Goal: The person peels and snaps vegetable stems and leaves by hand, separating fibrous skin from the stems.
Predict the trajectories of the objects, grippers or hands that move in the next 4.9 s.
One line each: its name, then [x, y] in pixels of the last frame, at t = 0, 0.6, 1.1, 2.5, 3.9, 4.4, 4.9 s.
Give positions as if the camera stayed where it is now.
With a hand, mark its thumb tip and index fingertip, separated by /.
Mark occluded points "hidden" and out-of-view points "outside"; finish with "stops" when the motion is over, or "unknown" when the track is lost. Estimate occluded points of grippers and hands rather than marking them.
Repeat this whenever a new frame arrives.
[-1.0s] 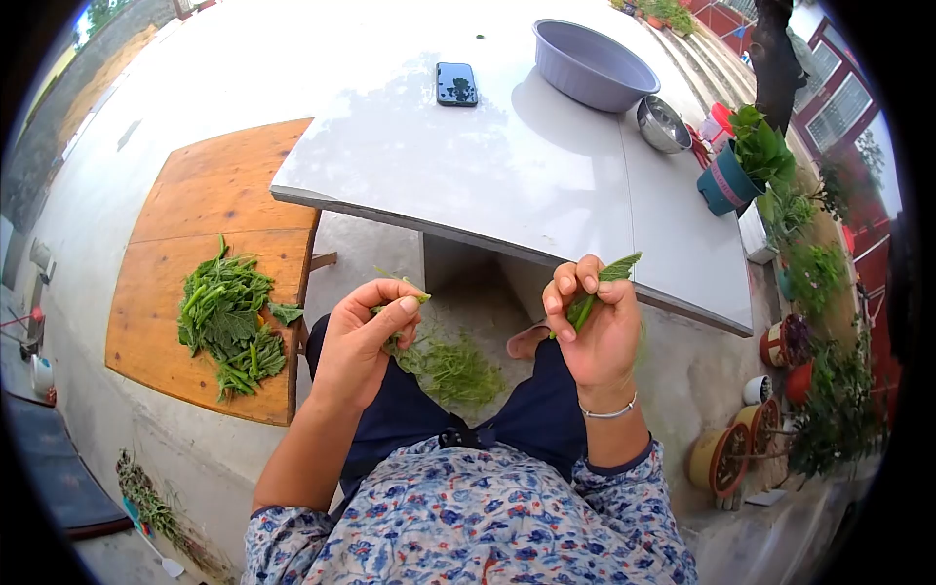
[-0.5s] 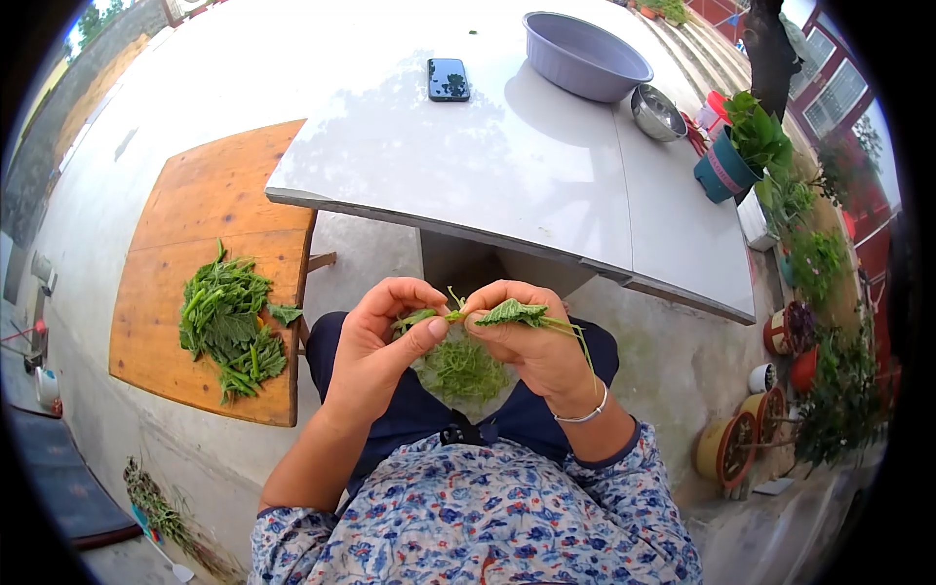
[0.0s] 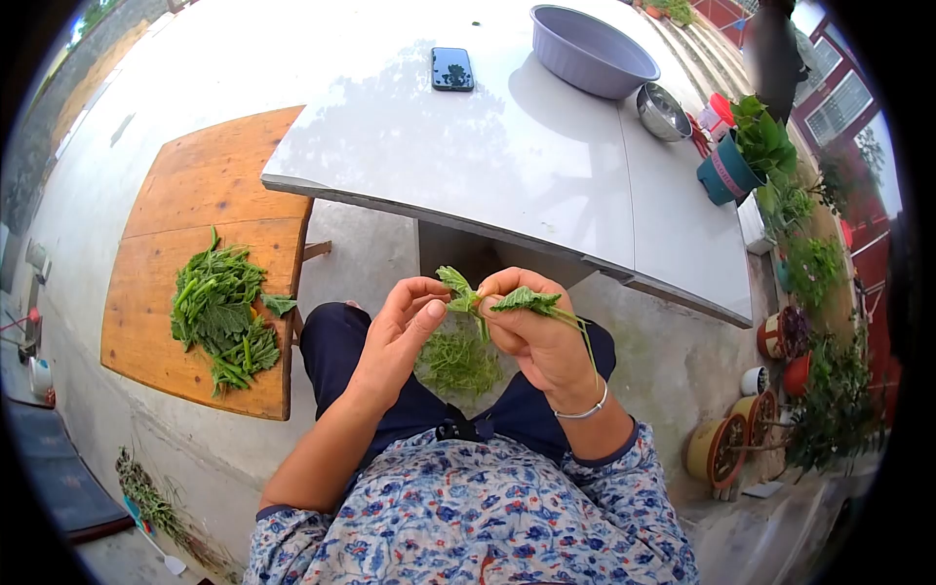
leafy green vegetable shoot: [459, 294] [476, 309] [448, 320] [436, 324] [401, 345] [399, 359] [357, 370]
handful of green leaves and stems: [529, 303] [550, 281] [501, 346] [495, 362] [535, 307] [502, 309] [511, 318]
left hand: [442, 305]/[441, 284] [459, 337]/[473, 329] [441, 319]/[433, 300] [436, 348]/[441, 342] [384, 330]/[399, 333] [393, 327]/[411, 333] [364, 356]/[372, 368]
right hand: [490, 307]/[482, 294] [515, 281]/[503, 275] [464, 341]/[470, 327] [452, 362]/[460, 346] [521, 299]/[522, 292] [496, 310]/[495, 288] [484, 303]/[469, 291]

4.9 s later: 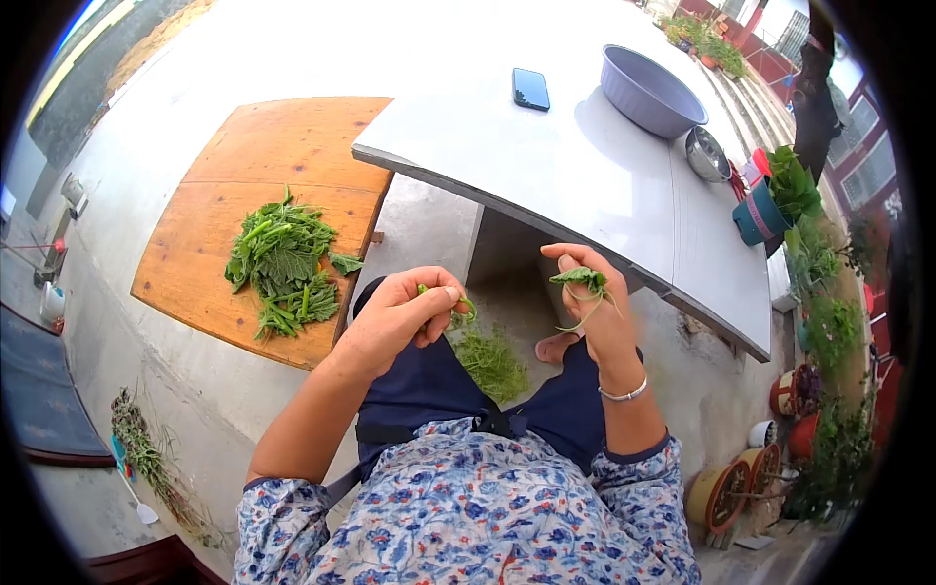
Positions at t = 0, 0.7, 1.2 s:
handful of green leaves and stems: [584, 281] [353, 285] hidden
left hand: [457, 292]/[460, 305] [264, 229]/[281, 233] [219, 272]/[220, 261]
right hand: [565, 263]/[550, 256] [344, 233]/[323, 265] [264, 291]/[229, 237]

